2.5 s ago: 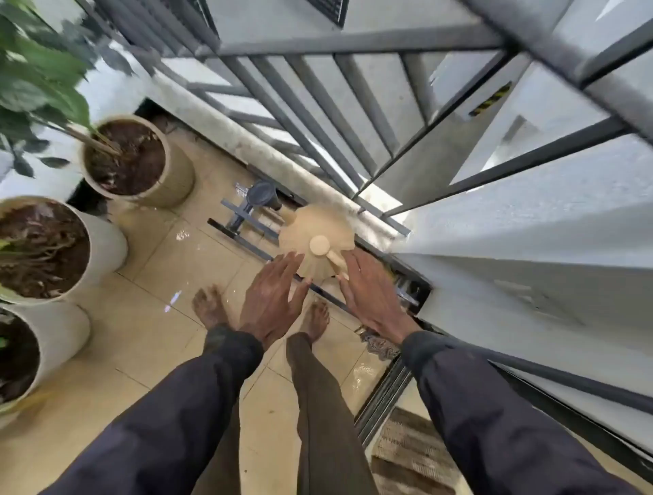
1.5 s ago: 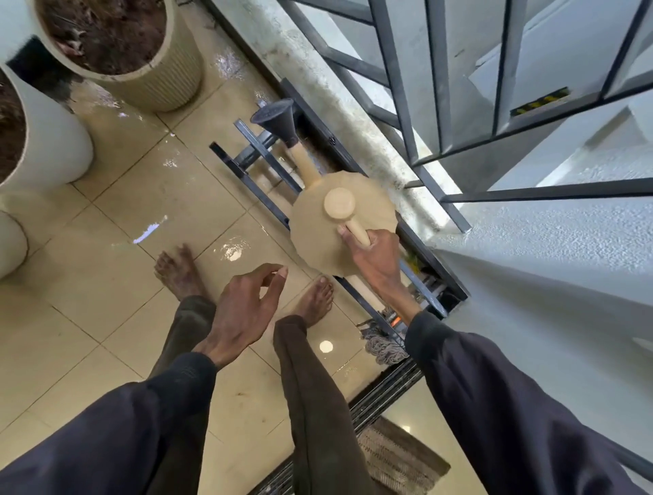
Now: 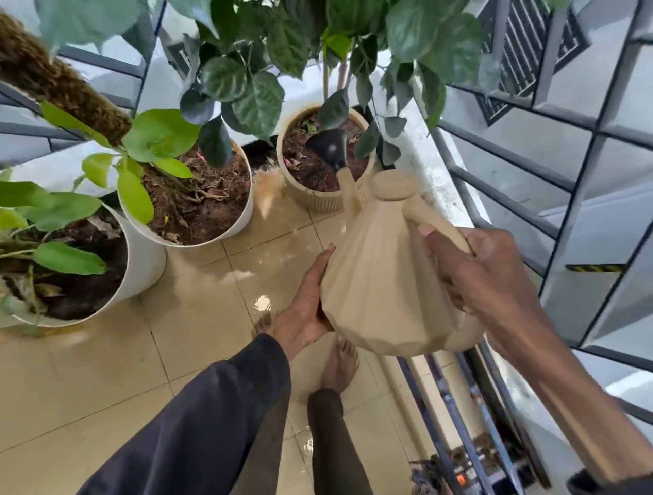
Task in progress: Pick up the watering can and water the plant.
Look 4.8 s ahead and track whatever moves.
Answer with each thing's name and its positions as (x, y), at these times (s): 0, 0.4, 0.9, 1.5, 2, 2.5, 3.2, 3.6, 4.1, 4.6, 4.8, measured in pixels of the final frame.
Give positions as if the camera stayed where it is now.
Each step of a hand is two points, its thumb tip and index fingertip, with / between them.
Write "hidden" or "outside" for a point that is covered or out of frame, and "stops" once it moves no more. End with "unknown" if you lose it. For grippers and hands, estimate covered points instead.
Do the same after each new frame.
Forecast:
beige watering can with black nozzle: (393, 270) (390, 265) (392, 256) (387, 249) (385, 251) (382, 268) (378, 281) (363, 286) (330, 302) (251, 325) (236, 335)
left hand: (340, 251)/(356, 263) (338, 248)/(354, 261) (341, 245)/(362, 264) (338, 242)/(359, 264) (338, 242)/(352, 261) (336, 236)/(344, 251) (332, 243)/(337, 251) (318, 246)/(330, 256) (291, 252)/(308, 262) (217, 287)/(250, 294) (210, 303)/(243, 317)
right hand: (421, 224)/(428, 263) (414, 209)/(433, 245) (413, 190)/(429, 226) (408, 182)/(421, 216) (411, 191)/(426, 223) (437, 239)/(463, 296) (443, 267)/(460, 319) (422, 271)/(430, 325) (384, 287)/(394, 345) (269, 297)/(314, 334) (244, 286)/(283, 322)

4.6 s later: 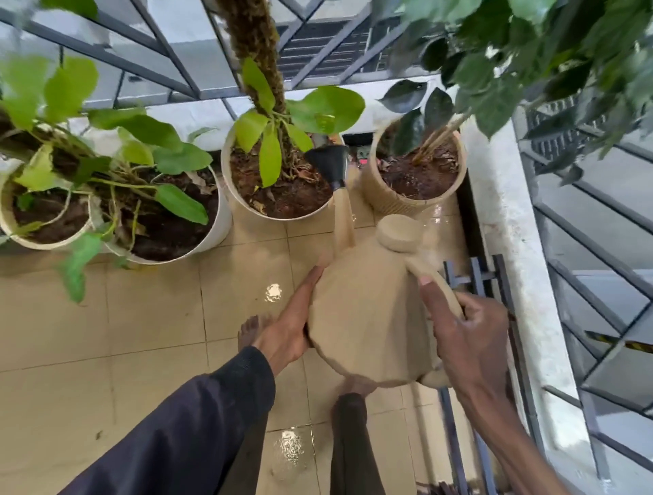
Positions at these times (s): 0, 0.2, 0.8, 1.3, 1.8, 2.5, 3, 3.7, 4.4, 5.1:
beige watering can with black nozzle: (374, 304) (356, 310) (343, 307) (340, 311) (334, 310) (313, 309) (328, 320) (342, 310) (313, 330) (198, 335)
left hand: (322, 262)/(340, 277) (307, 276)/(331, 297) (298, 278)/(322, 304) (299, 282)/(319, 312) (293, 279)/(309, 302) (279, 268)/(291, 284) (290, 276)/(301, 289) (297, 274)/(309, 281) (267, 296)/(283, 298) (166, 313)/(200, 321)
right hand: (429, 281)/(436, 327) (389, 266)/(405, 309) (365, 247)/(382, 289) (360, 252)/(375, 291) (355, 261)/(376, 301) (365, 300)/(354, 323) (378, 306)/(370, 334) (402, 303)/(394, 334) (368, 336)/(362, 351) (172, 291)/(207, 325)

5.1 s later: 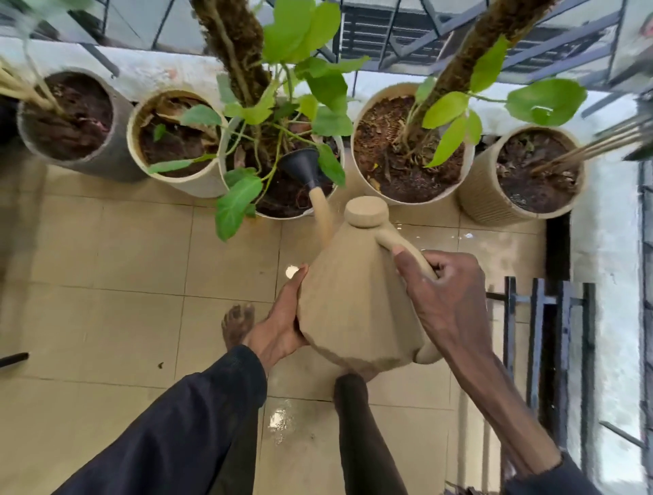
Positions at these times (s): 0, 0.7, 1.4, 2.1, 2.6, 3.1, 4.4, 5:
beige watering can with black nozzle: (361, 293) (348, 286) (350, 287) (335, 290) (308, 285) (256, 274) (139, 207) (127, 205)
left hand: (310, 266)/(330, 281) (303, 266)/(323, 287) (303, 265)/(321, 287) (289, 262)/(303, 276) (260, 254)/(276, 262) (211, 242)/(227, 243) (116, 201)/(153, 226) (111, 199)/(140, 224)
right hand: (396, 246)/(406, 285) (367, 223)/(386, 261) (369, 226)/(383, 265) (377, 260)/(393, 298) (362, 263)/(363, 306) (312, 246)/(309, 304) (76, 104)/(126, 163) (65, 102)/(136, 169)

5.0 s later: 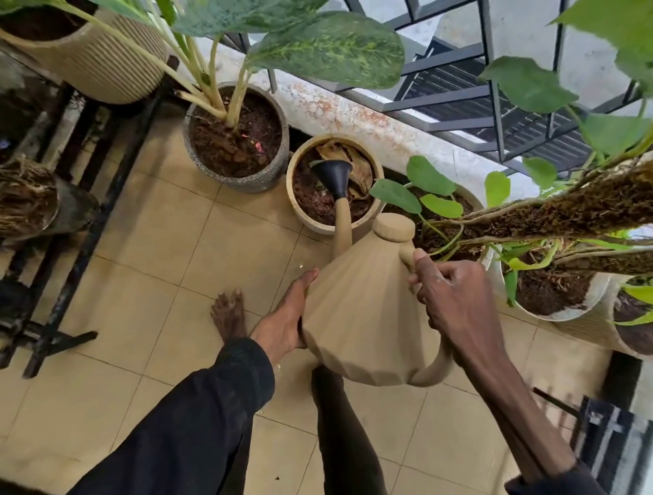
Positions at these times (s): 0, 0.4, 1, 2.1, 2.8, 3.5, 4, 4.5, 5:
beige watering can with black nozzle: (371, 306) (367, 313) (356, 304) (281, 271) (231, 238) (236, 242) (234, 248) (231, 239) (218, 229)
left hand: (318, 269)/(333, 297) (317, 271)/(328, 295) (314, 263)/(319, 274) (240, 236)/(258, 256) (190, 216)/(219, 245) (195, 223)/(221, 251) (197, 222)/(219, 246) (181, 208)/(206, 231) (151, 192)/(189, 216)
right hand: (421, 247)/(414, 292) (424, 274)/(408, 312) (430, 296)/(411, 331) (328, 229)/(319, 272) (235, 152)/(263, 203) (232, 154)/(265, 207) (258, 182)/(262, 229) (289, 190)/(279, 234) (300, 189)/(305, 249)

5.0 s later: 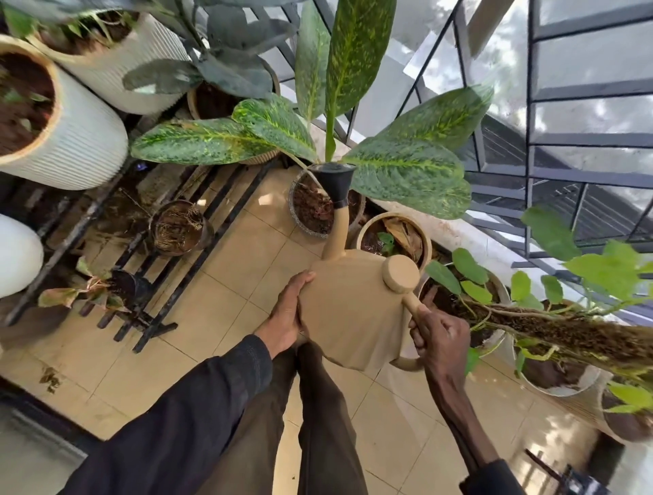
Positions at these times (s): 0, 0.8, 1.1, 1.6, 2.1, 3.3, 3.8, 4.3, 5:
beige watering can with black nozzle: (357, 306) (312, 264) (242, 194) (155, 113) (129, 80) (157, 57) (112, 9) outside outside
left hand: (318, 274)/(320, 281) (246, 226)/(269, 245) (181, 165)/(220, 192) (116, 100)/(171, 158) (105, 82)/(156, 141) (95, 45)/(158, 103) outside/(111, 50) outside outside
right hand: (423, 309)/(412, 333) (404, 231)/(389, 272) (289, 92)/(288, 155) outside/(184, 20) outside outside outside outside outside

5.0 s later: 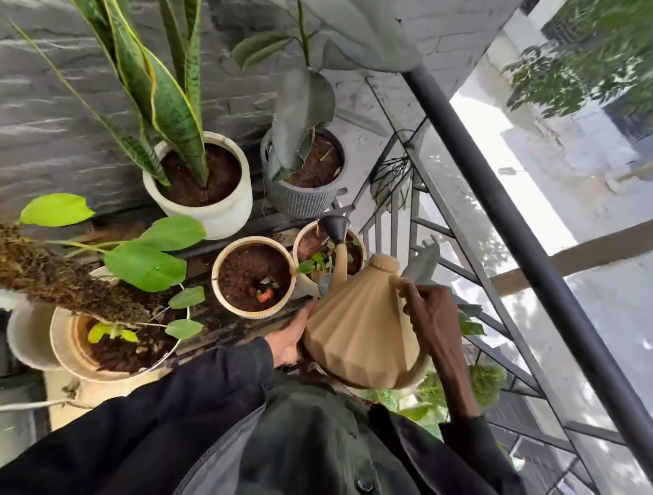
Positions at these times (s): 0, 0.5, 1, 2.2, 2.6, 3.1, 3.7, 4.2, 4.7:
beige watering can with black nozzle: (364, 327) (376, 306) (376, 299) (375, 295) (384, 260) (391, 229) (397, 206) stops
left hand: (318, 299)/(338, 325) (326, 289)/(345, 315) (323, 288)/(337, 312) (330, 266)/(335, 275) (337, 233)/(341, 233) (337, 219)/(356, 230) (340, 217)/(362, 235) stops
right hand: (400, 275)/(406, 308) (409, 249)/(419, 280) (404, 242)/(414, 267) (436, 272)/(424, 294) (450, 241)/(437, 254) (426, 176)/(430, 200) (412, 137)/(423, 155) stops

